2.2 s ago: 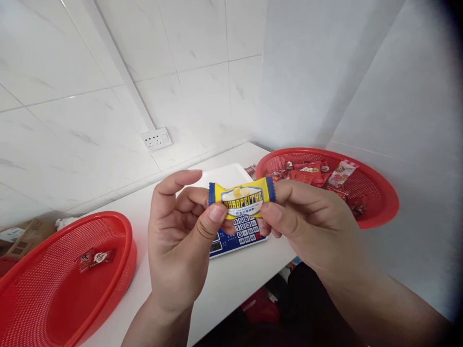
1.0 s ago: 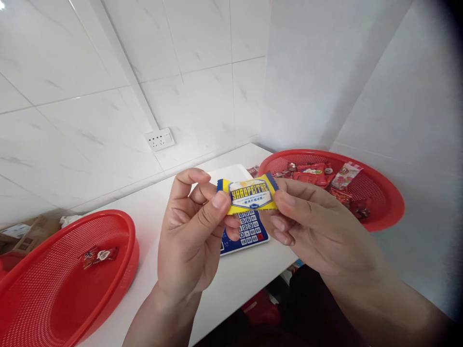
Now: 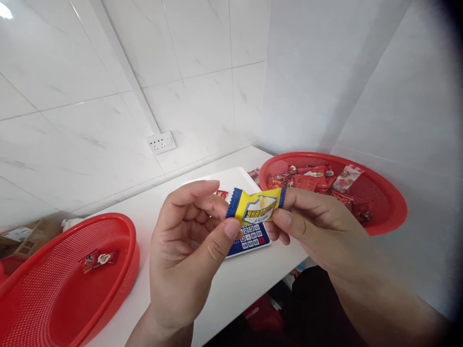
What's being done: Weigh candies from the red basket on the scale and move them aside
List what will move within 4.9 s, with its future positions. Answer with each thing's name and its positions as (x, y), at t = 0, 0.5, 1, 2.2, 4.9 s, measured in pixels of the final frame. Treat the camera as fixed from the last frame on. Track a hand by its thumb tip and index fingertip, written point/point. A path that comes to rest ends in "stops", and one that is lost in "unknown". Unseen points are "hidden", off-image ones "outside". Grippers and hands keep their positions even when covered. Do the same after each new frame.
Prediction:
yellow and blue wrapped candy: (257, 205) (273, 216) (256, 206) (252, 207) hidden
left hand: (236, 221)/(215, 186) (244, 224)/(245, 207) (228, 207)/(228, 203) (244, 218)/(223, 180) unknown
right hand: (272, 212)/(275, 231) (272, 216)/(267, 201) (256, 224)/(254, 220) (266, 218)/(259, 192) (290, 170)/(291, 169)

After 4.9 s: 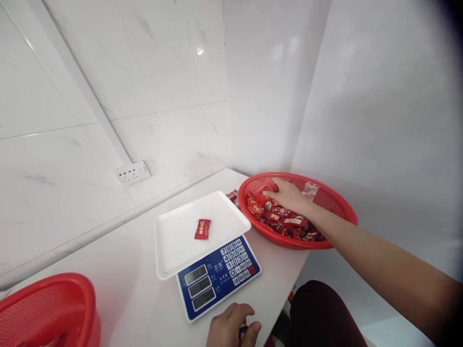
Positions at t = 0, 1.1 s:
right hand: (265, 193)/(266, 192) (277, 225)/(276, 223)

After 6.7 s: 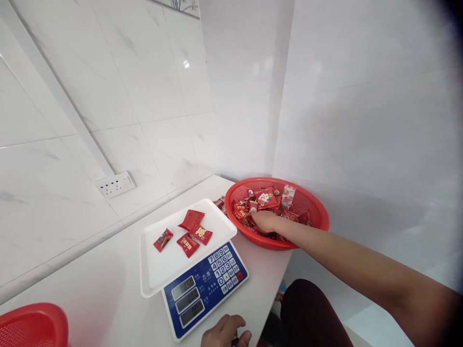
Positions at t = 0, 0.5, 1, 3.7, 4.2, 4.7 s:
yellow and blue wrapped candy: hidden hidden (221, 316) hidden (166, 251) (166, 251)
right hand: (255, 229)/(252, 218) (258, 204)/(252, 199) (255, 198)/(248, 193) unknown

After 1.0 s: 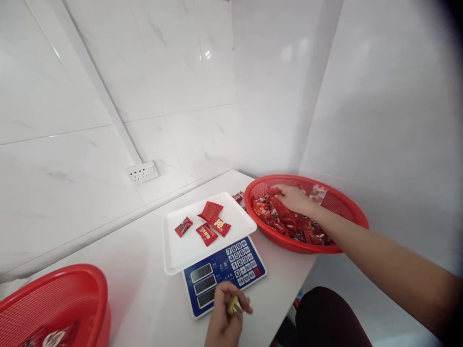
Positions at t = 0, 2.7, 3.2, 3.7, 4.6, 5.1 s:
yellow and blue wrapped candy: (234, 306) hidden (185, 238) (185, 238) (183, 240) (165, 255)
small dark red candy: (184, 227) (184, 227) (184, 227) (184, 227) (184, 232) (164, 242)
mostly empty red plastic basket: (54, 310) (54, 310) (54, 310) (54, 310) (54, 310) outside
left hand: (245, 313)/(241, 300) (225, 229)/(219, 213) (179, 241)/(171, 220) (186, 242)/(178, 221) (185, 242)/(190, 233) (46, 316)/(54, 313)

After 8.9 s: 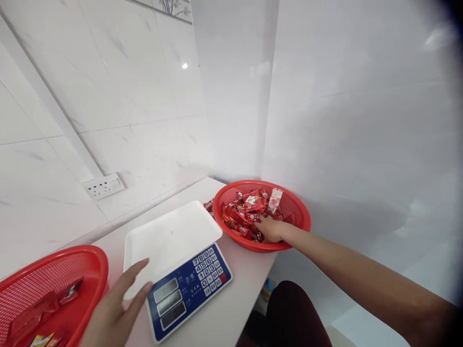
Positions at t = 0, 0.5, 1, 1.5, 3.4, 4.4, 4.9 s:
red candy with white heart label: hidden hidden hidden (172, 244) (162, 250) stops
small red wrapped candy: hidden hidden (214, 233) (191, 243) (177, 240) stops
red candy with dark picture: hidden (263, 202) (227, 222) (188, 219) (194, 224) stops
left hand: (145, 285)/(144, 264) (173, 275)/(173, 259) (202, 244)/(201, 232) (168, 239)/(161, 228) (121, 310)/(89, 297) (129, 303)/(106, 287) unknown
right hand: (263, 244)/(251, 227) (262, 209)/(256, 202) (220, 239)/(213, 224) (179, 230)/(182, 228) (256, 241)/(246, 237) (249, 234)/(242, 233) (245, 236)/(243, 238)

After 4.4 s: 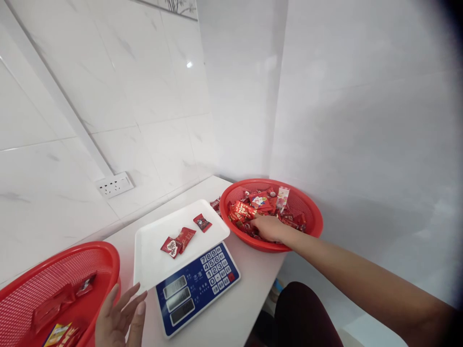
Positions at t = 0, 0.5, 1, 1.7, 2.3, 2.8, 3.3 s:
red packet with black and white label: hidden hidden (248, 215) (212, 287) (207, 289) (201, 236) (196, 237)
dark red candy packet: hidden hidden hidden (241, 289) (238, 297) (225, 245) (208, 234)
right hand: (257, 234)/(249, 232) (253, 236)/(251, 238) (251, 212)/(254, 213) (209, 276)/(216, 279) (204, 291)/(204, 287) (202, 235)/(202, 233) (204, 229)/(200, 220)

